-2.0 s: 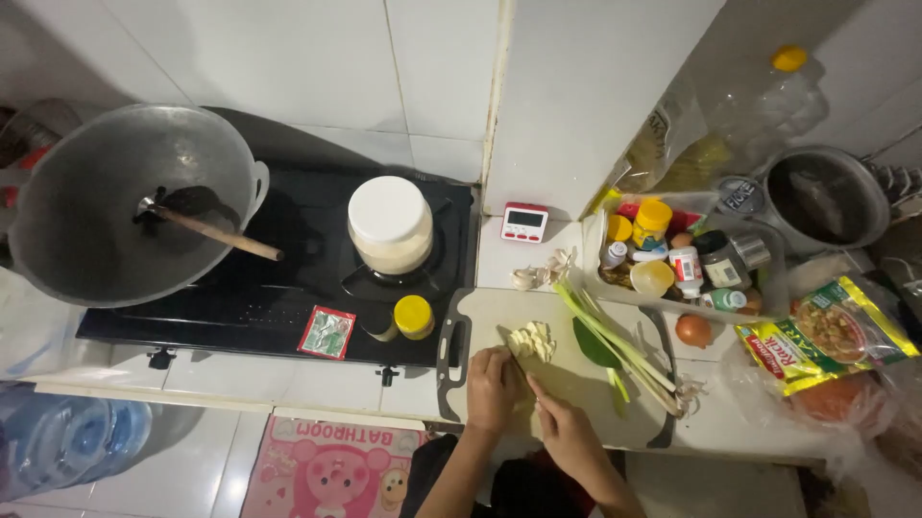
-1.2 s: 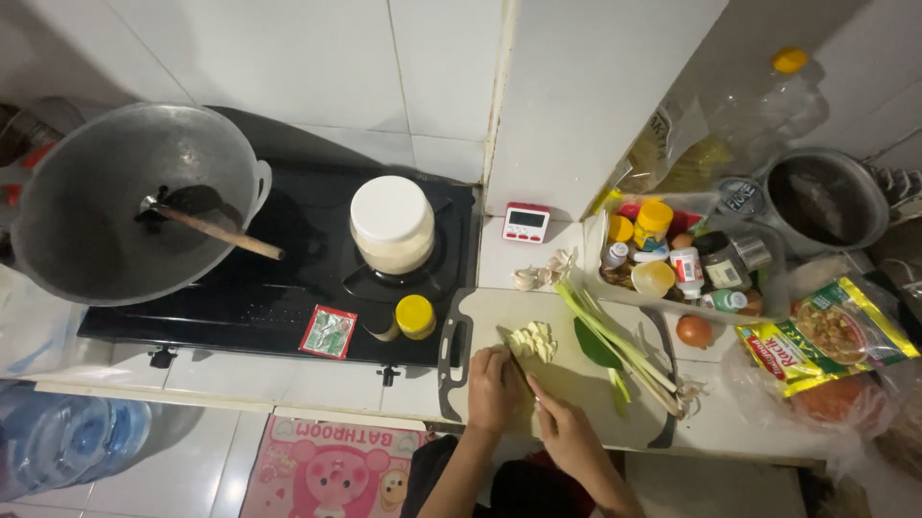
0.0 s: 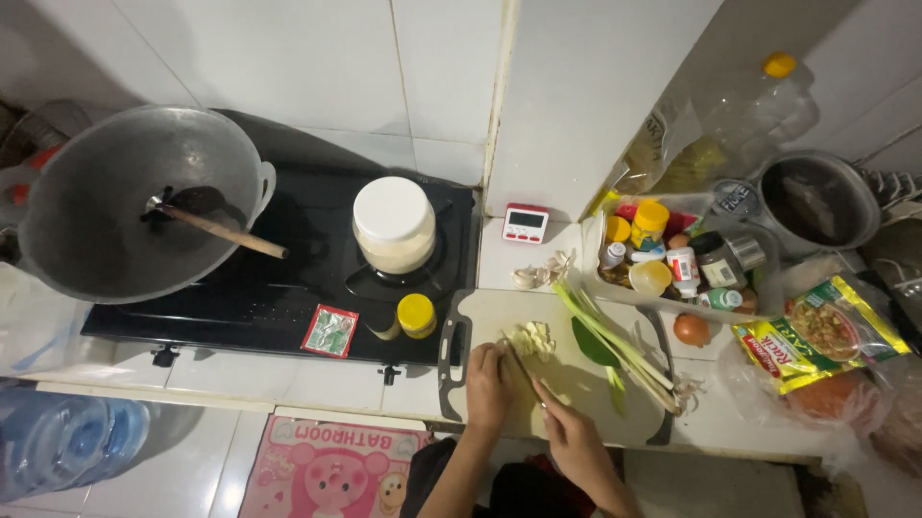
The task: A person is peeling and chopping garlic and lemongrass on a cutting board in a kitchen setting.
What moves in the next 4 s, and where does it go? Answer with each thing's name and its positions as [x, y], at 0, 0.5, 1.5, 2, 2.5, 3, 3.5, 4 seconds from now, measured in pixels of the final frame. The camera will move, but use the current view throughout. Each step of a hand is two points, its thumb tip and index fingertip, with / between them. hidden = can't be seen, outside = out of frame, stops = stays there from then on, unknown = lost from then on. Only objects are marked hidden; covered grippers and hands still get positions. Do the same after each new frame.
small kitchen knife: [529, 380] [567, 380] [557, 377] [551, 369] [565, 366] [562, 375] [554, 377] [546, 375]
left hand: [501, 356]/[503, 353] [519, 353]/[502, 327] [529, 362]/[507, 329] [507, 363]/[501, 327] [531, 346]/[512, 313] [539, 356]/[529, 326] [530, 339]/[534, 335] [526, 344]/[527, 332]
right hand: [545, 413]/[534, 376] [575, 410]/[570, 375] [567, 415]/[566, 380] [544, 406]/[554, 394] [561, 401]/[570, 374] [566, 412]/[568, 380] [561, 413]/[559, 377] [554, 414]/[549, 375]

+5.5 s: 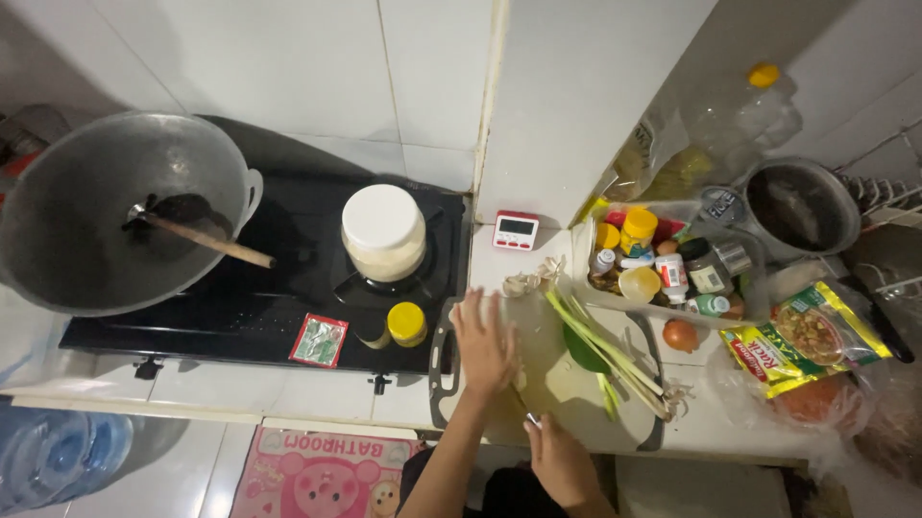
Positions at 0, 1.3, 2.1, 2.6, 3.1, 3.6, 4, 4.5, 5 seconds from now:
small kitchen knife: [520, 401] [527, 392] [534, 389] [531, 379] [538, 379] [557, 379] [539, 378] [521, 399] [521, 393]
pile of chopped garlic: hidden hidden [490, 353] [504, 357] [518, 361] [509, 355] [513, 348] hidden hidden
left hand: [513, 323]/[497, 292] [549, 314]/[522, 272] [565, 310]/[545, 267] [513, 306]/[504, 281] [507, 367]/[510, 339] [513, 376]/[503, 324] [529, 372]/[499, 311] [559, 336]/[540, 288] [566, 336]/[538, 281]
right hand: [528, 426]/[537, 439] [531, 416]/[541, 426] [551, 421]/[548, 413] [537, 403]/[540, 415] [543, 404]/[550, 410] [559, 404]/[561, 416] [541, 404]/[548, 411] [528, 417]/[532, 414] [523, 407]/[531, 412]

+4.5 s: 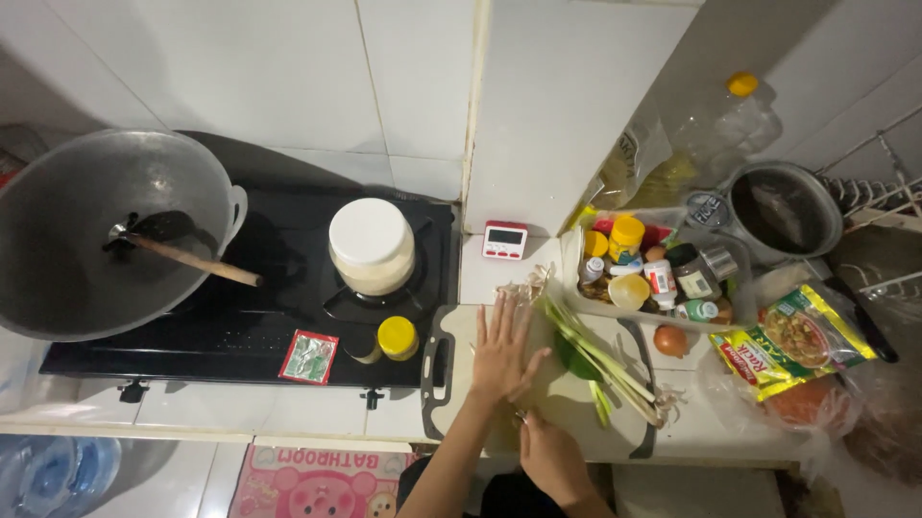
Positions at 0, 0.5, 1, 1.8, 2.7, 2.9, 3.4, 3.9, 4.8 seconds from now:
small kitchen knife: [516, 410] [515, 405] [518, 399] [525, 389] [518, 394] [514, 394] [510, 399] [511, 403] [514, 395]
left hand: [551, 347]/[530, 299] [558, 347]/[529, 293] [560, 346]/[533, 290] [573, 336]/[547, 277] [563, 342]/[539, 285] [557, 342]/[532, 286] [550, 343]/[522, 287] [557, 347]/[534, 290] [562, 341]/[538, 284]
right hand: [522, 428]/[527, 425] [517, 419]/[525, 424] [518, 414]/[526, 417] [544, 416]/[538, 412] [525, 414]/[527, 410] [517, 419]/[521, 416] [512, 415]/[516, 418] [517, 419]/[522, 424] [527, 417]/[523, 410]

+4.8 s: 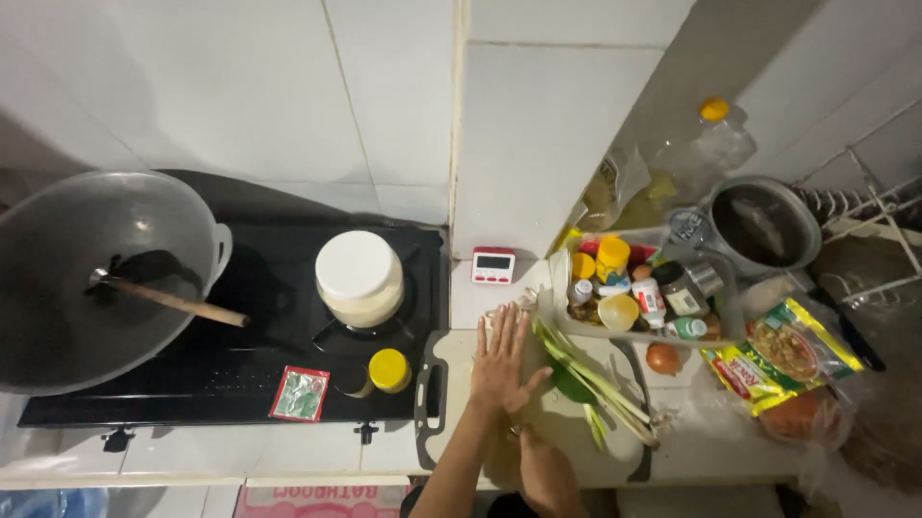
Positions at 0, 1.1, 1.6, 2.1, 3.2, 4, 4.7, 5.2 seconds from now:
small kitchen knife: [510, 423] [517, 413] [530, 403] [522, 405] [524, 406] [512, 412] [530, 403] [529, 395]
pile of chopped garlic: [489, 389] [489, 389] [489, 389] [494, 390] [502, 385] [490, 381] [497, 382] [508, 378]
left hand: [555, 368]/[527, 312] [556, 355]/[537, 307] [484, 415]/[471, 362] [482, 391]/[474, 350] [482, 387]/[485, 374] [506, 415]/[466, 382] [493, 402]/[477, 370] [511, 371]/[507, 357]
right hand: [525, 445]/[520, 438] [518, 431]/[525, 436] [540, 434]/[548, 441] [535, 439]/[540, 439] [534, 432]/[543, 445] [521, 437]/[531, 445] [536, 424]/[541, 431] [537, 429]/[541, 437]

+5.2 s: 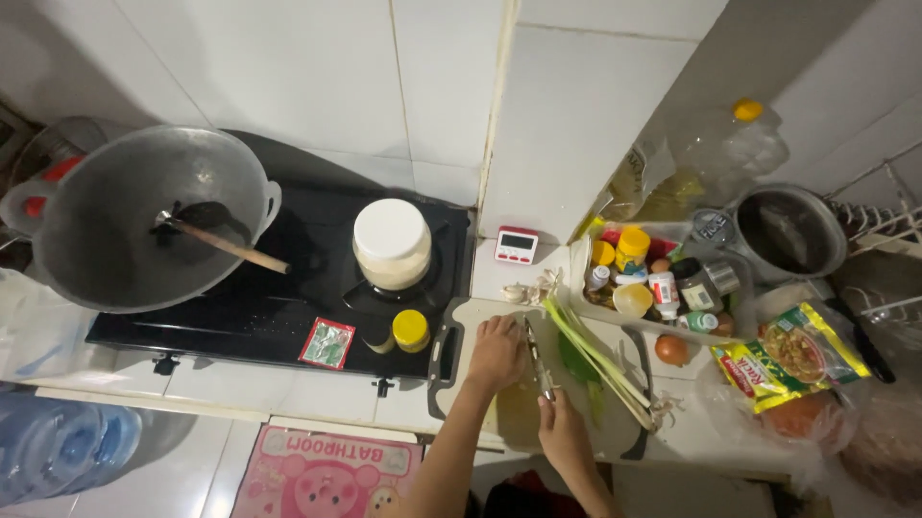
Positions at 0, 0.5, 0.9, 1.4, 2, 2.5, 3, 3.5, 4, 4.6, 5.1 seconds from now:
small kitchen knife: [539, 368] [532, 372] [532, 367] [522, 377] [521, 380] [514, 383] [509, 386] [508, 384] [509, 383] [500, 390] [508, 384]
pile of chopped garlic: [520, 350] [507, 356] stops
left hand: [524, 342]/[522, 330] [498, 396]/[486, 356] [508, 375]/[493, 344] [483, 382]/[470, 351] [460, 390]/[439, 361] [463, 393]/[440, 363] [477, 396]/[458, 358] [492, 428]/[467, 388] [485, 401]/[477, 382] [441, 411]/[440, 395] [481, 410]/[461, 373]
right hand: [542, 399]/[545, 408] [537, 413]/[537, 373] [541, 409]/[539, 366] [534, 438]/[526, 376] [540, 428]/[525, 378] [532, 437]/[516, 384] [526, 444]/[511, 387] [523, 438]/[510, 384] [521, 424]/[516, 380] [522, 433]/[509, 398] [527, 425]/[510, 382]

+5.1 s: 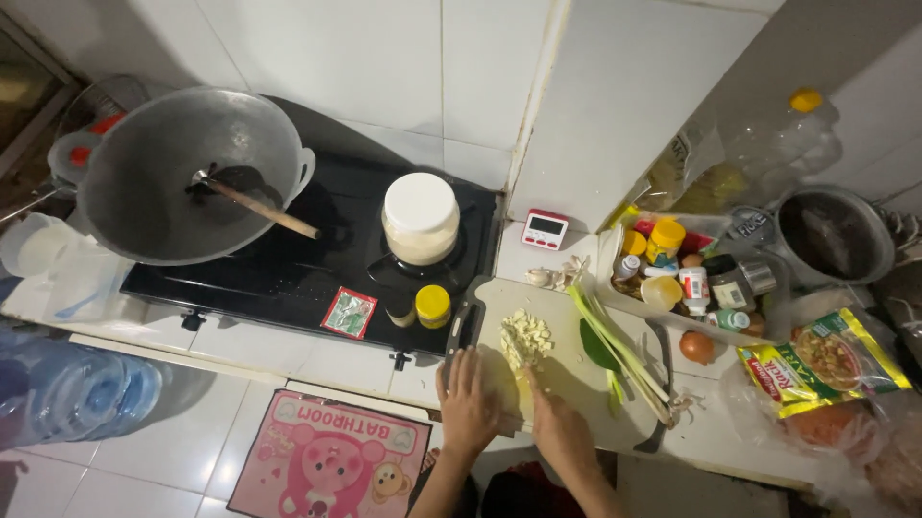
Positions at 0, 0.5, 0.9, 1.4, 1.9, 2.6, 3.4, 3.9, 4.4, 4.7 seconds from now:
left hand: [497, 391]/[480, 353] [510, 398]/[526, 356] [501, 356]/[496, 318] [501, 361]/[495, 324] [514, 364]/[507, 341] [506, 371]/[517, 338] [507, 379]/[513, 342] [506, 384]/[517, 346] [489, 381]/[493, 353] [486, 376]/[489, 352]
right hand: [543, 410]/[528, 367] [543, 403]/[545, 360] [547, 411]/[543, 359] [544, 399]/[535, 350] [543, 403]/[537, 354] [548, 413]/[542, 367] [546, 413]/[545, 368] [551, 420]/[548, 368] [542, 426]/[535, 376] [545, 437]/[527, 388]

